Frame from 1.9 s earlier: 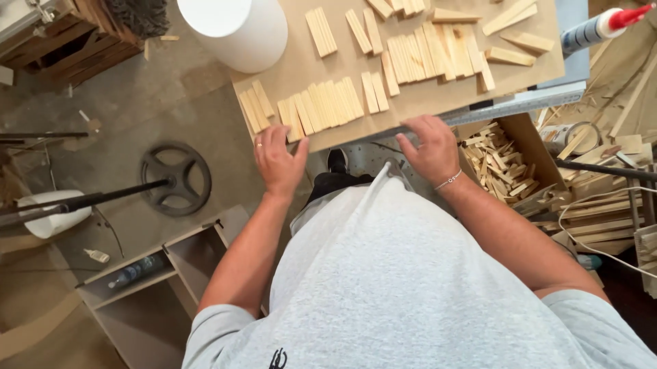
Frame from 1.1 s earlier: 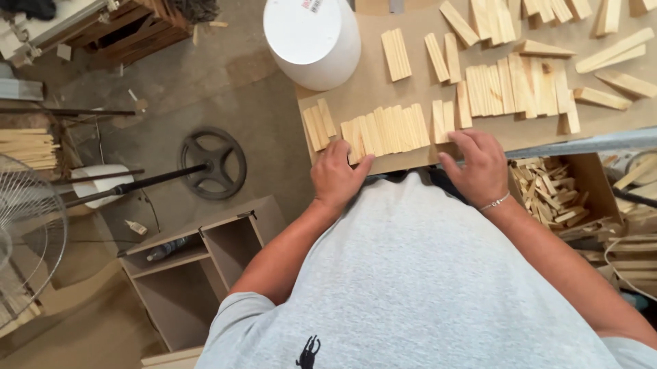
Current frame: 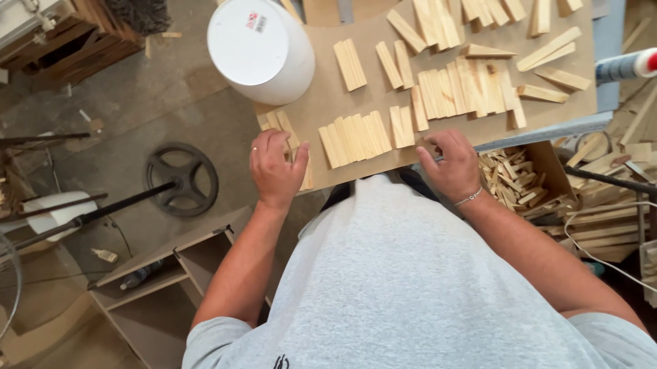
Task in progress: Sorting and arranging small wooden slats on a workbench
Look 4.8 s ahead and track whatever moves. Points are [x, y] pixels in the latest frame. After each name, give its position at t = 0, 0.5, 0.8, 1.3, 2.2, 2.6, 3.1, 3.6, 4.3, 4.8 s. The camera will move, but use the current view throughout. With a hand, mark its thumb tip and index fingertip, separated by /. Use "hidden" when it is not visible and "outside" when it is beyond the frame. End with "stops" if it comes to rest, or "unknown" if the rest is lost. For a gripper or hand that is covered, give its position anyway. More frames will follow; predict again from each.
pale wooden slat: hidden hidden hidden hidden [452, 18] [452, 18] [452, 22] [463, 14] [438, 25] [376, 159]
left hand: [307, 145]/[289, 139] [387, 121]/[385, 103] [411, 125]/[416, 102] [410, 93]/[417, 72] [434, 54]/outside [423, 53]/[422, 7] outside outside [437, 37]/[433, 39] [375, 167]/[375, 169]
right hand: [419, 147]/[427, 139] [441, 140]/[448, 135] [429, 140]/[433, 137] [423, 120]/[423, 108] [430, 118]/[428, 105] [434, 114]/[433, 104] [433, 118]/[429, 106] [430, 119]/[433, 107] [425, 130]/[432, 105] [385, 184]/[386, 168]

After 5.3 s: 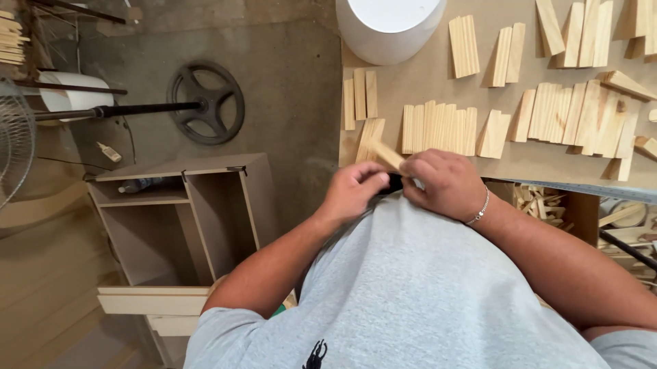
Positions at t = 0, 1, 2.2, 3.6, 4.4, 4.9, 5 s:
pale wooden slat: [389, 157] [400, 82] [390, 94] hidden hidden hidden hidden
pale wooden slat: hidden hidden hidden [448, 105] outside outside outside
left hand: [390, 175]/[391, 172] [357, 49]/[355, 30] [380, 129]/[375, 117] [435, 129]/[436, 107] outside/[644, 160] [637, 159]/outside [629, 176]/outside
right hand: [404, 178]/[409, 173] [407, 106]/[415, 100] [409, 93]/[393, 95] [540, 146]/[547, 154] outside [649, 170]/[654, 154] [647, 169]/[649, 154]

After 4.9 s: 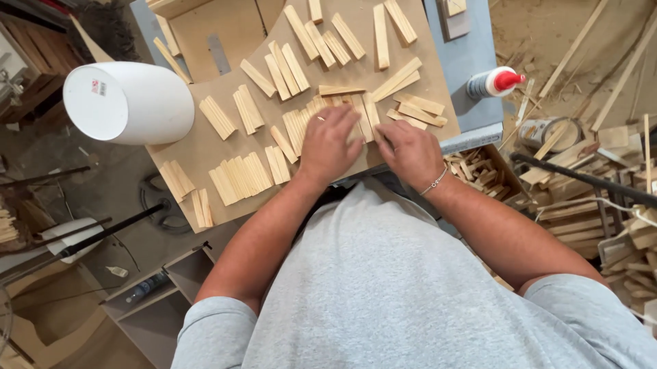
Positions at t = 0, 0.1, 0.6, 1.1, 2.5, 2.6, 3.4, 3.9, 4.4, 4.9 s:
long tapered wooden slat: [396, 79] [396, 79] [394, 81] [383, 77] [392, 70] stops
short striped wooden slat: [337, 48] [337, 48] [337, 48] [337, 48] [337, 48] [337, 48] [337, 48] [337, 48] [343, 42] [350, 91]
tapered wooden slat: [420, 104] [420, 104] [420, 104] [420, 104] [420, 104] [420, 104] [405, 84] hidden hidden hidden
left hand: [362, 141]/[361, 115] [370, 154]/[367, 121] [372, 143]/[366, 118] [372, 140]/[364, 118] [383, 137]/[373, 111] [384, 137]/[374, 111] [384, 139]/[376, 112] [384, 139]/[370, 111] [372, 160]/[358, 134] [322, 186]/[316, 177]
right hand: [378, 143]/[377, 130] [377, 143]/[374, 130] [414, 66]/[413, 58] [389, 101]/[397, 86] [436, 123]/[437, 116] [421, 139]/[428, 126] [409, 99]/[426, 97] [345, 64]/[352, 48] [345, 61]/[366, 51] [356, 105]/[367, 95]

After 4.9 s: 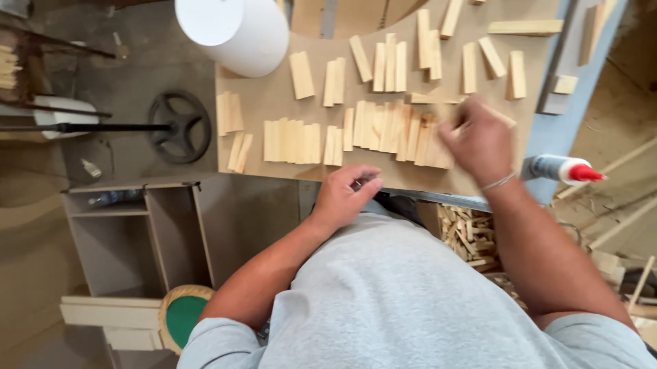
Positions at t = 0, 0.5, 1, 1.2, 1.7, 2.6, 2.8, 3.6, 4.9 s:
short striped wooden slat: [443, 111] [361, 154] [344, 165] [338, 167] [341, 168] [334, 171] [321, 171] [343, 165] [340, 173]
wooden wedge slat: [360, 58] [360, 58] [360, 58] [360, 58] [360, 58] [348, 55] [414, 70] [466, 146] [457, 140]
left hand: [382, 183]/[380, 172] [357, 150]/[360, 159] [340, 160]/[347, 166] [335, 162]/[341, 170] [336, 163]/[342, 169] [331, 165]/[330, 179] [317, 166]/[323, 178] [342, 158]/[343, 166] [339, 166]/[344, 173]
right hand: [444, 125]/[457, 121] [395, 111]/[408, 103] [427, 58]/[435, 47] [431, 65]/[435, 62] [373, 93]/[376, 71] [363, 72]/[358, 67] [417, 89]/[423, 67] [455, 163]/[468, 167] [527, 92]/[540, 80]

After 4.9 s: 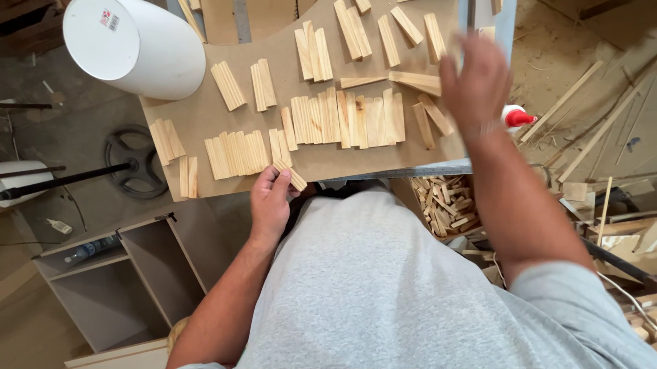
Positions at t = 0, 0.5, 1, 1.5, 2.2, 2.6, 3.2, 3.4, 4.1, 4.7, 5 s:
short striped wooden slat: [291, 176] [318, 150] [335, 152] [314, 159] [307, 160] [306, 160] [304, 166] [300, 172] [296, 186] stops
wooden wedge slat: [434, 37] [434, 37] [413, 110] [407, 109] stops
tapered wooden slat: [436, 115] [436, 115] [436, 115] [437, 107] [424, 117] [424, 115] [420, 111] stops
tapered wooden slat: [423, 126] [423, 126] [423, 126] [423, 126] [423, 126] [423, 126] [436, 100] [442, 99] [459, 88] [461, 101] [456, 106]
left hand: [287, 170]/[294, 175] [332, 150]/[326, 159] [350, 154]/[346, 161] [326, 158]/[326, 162] [321, 160]/[320, 163] [320, 160]/[320, 164] [317, 164]/[316, 169] [309, 170]/[311, 176] [295, 168]/[305, 174] stops
right hand: [448, 55]/[456, 40] [439, 67]/[453, 66] [405, 135]/[415, 132] [437, 133]/[446, 117] [438, 135]/[436, 132] [431, 134]/[437, 132] [425, 103]/[440, 95] [437, 105]/[450, 104] [482, 99]/[477, 105] [487, 102]/[464, 121] [463, 124]/[472, 115]

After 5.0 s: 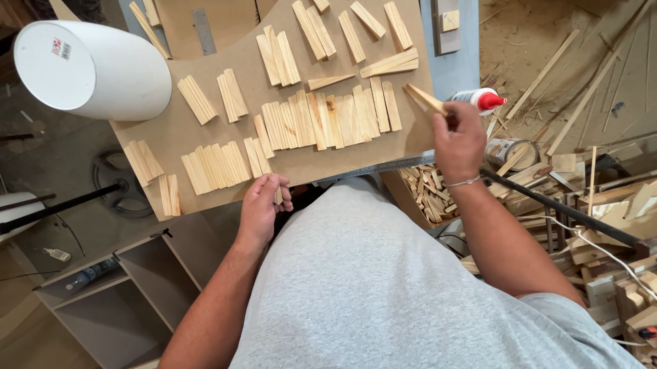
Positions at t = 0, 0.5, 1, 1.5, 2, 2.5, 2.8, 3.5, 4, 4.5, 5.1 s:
short striped wooden slat: [278, 195] [278, 195] [279, 192] [279, 190] [224, 211] [150, 213] [139, 206] hidden hidden hidden hidden
tapered wooden slat: [426, 98] [413, 106] [398, 99] stops
short wooden slat: [368, 21] [368, 21] [368, 21] [368, 21] [348, 39] [342, 63] [198, 178] [155, 184] [163, 187] [171, 189] [171, 189]
left hand: [274, 176]/[285, 181] [274, 177]/[285, 182] [272, 175]/[286, 179] [274, 171]/[288, 181] [212, 194]/[230, 199] [142, 199]/[158, 204] [149, 202]/[145, 202] [181, 223]/[156, 212] [176, 224]/[154, 211] [168, 225]/[146, 215] [180, 210]/[162, 189]
right hand: [436, 115]/[444, 105] [424, 119]/[427, 115] [407, 118]/[408, 114] [408, 26]/[408, 19] [350, 56]/[361, 39] [336, 62]/[336, 60] [204, 200]/[213, 180] [165, 209]/[159, 200] [140, 197]/[112, 189] [127, 173]/[107, 169] [197, 167]/[193, 156]

